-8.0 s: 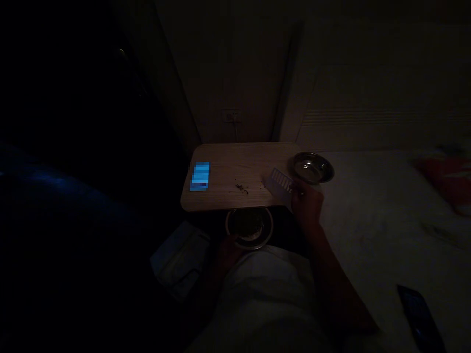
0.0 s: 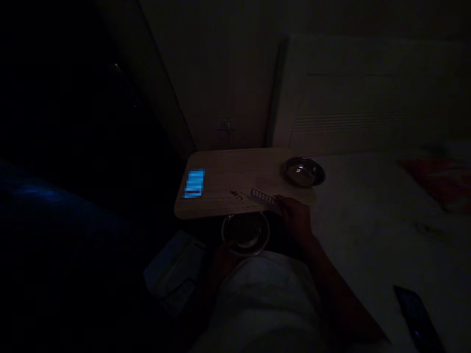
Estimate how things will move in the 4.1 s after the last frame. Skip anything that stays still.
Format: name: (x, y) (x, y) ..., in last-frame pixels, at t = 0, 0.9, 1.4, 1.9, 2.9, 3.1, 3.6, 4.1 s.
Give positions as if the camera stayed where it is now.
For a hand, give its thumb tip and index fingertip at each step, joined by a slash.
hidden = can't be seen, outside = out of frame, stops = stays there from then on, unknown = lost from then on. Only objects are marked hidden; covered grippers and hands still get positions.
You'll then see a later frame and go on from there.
white slotted scraper: (263, 200) (262, 203) (258, 204) (256, 202) (265, 210) (263, 209) (264, 206) (258, 206)
right hand: (280, 206)/(272, 198) (278, 204)/(272, 200) (278, 205)/(269, 201) (276, 203)/(267, 199) (284, 209)/(275, 206) (284, 209)/(274, 205) (280, 202)/(275, 199) (271, 202)/(267, 198)

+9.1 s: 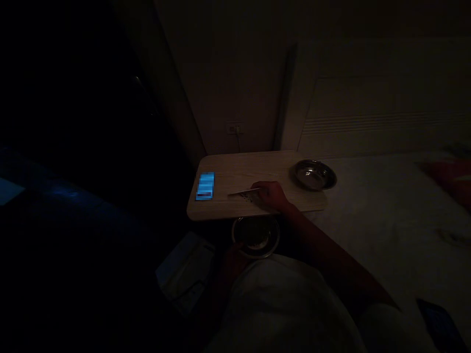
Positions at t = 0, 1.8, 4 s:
white slotted scraper: (244, 193) (259, 199) (243, 202)
round steel bowl: (255, 234) (251, 232) (243, 232)
right hand: (257, 190)/(249, 189) (271, 202)/(265, 191) (256, 205)/(249, 194)

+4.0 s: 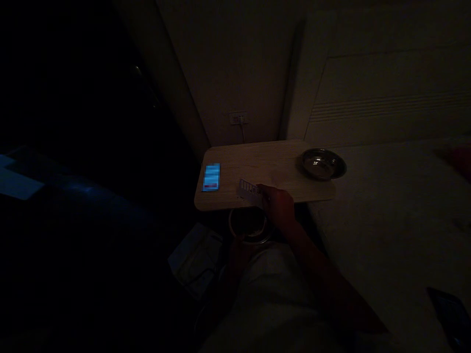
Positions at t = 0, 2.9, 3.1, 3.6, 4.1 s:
white slotted scraper: (251, 193) (241, 194) (241, 195) (245, 196) (259, 205)
right hand: (264, 196)/(256, 185) (253, 195)/(244, 187) (255, 197)/(245, 188) (264, 195)/(253, 187) (271, 199)/(263, 191)

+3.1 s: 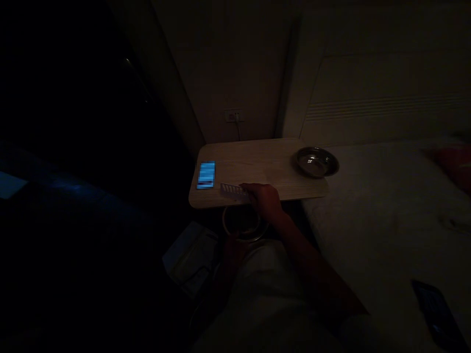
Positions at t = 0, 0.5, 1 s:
white slotted scraper: (235, 192) (239, 192) (253, 202)
right hand: (249, 194)/(239, 185) (257, 192)/(247, 184) (265, 196)/(257, 188)

